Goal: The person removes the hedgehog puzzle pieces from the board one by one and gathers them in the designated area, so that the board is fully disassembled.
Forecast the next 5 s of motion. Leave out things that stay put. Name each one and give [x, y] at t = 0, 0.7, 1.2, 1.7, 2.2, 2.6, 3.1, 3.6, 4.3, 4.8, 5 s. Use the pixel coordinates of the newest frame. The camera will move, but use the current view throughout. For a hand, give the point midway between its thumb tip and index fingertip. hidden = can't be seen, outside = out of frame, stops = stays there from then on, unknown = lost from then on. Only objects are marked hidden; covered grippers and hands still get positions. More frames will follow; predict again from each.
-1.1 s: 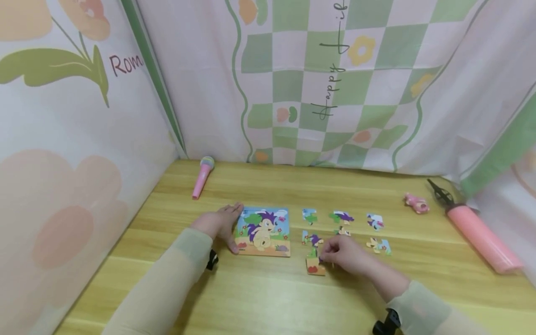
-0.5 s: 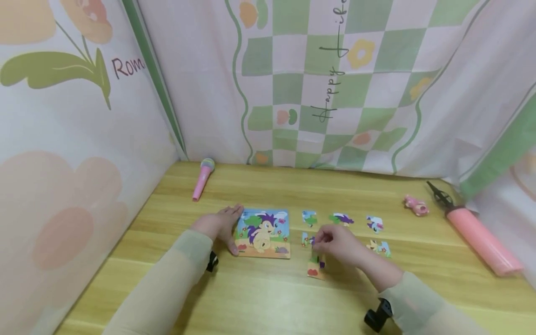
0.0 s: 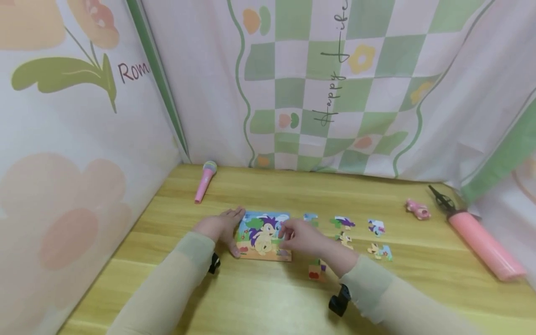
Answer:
tan puzzle piece with hedgehog belly: [263, 252] [264, 246] [264, 244] [283, 233] [337, 235] [349, 268] [350, 274] stops
right hand: [291, 243] [279, 249] [282, 243] [303, 229] [355, 231] [367, 261] [368, 265] [329, 249] [284, 256] stops

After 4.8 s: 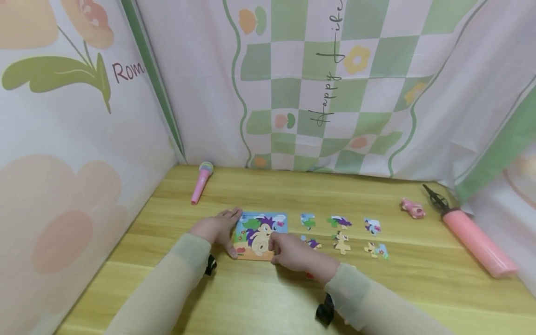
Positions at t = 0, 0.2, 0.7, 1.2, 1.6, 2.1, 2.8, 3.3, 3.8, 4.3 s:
right hand: [281, 256] [281, 256] [281, 256] [280, 255] [280, 257] [281, 252] [338, 235] [390, 270] [388, 282] unknown

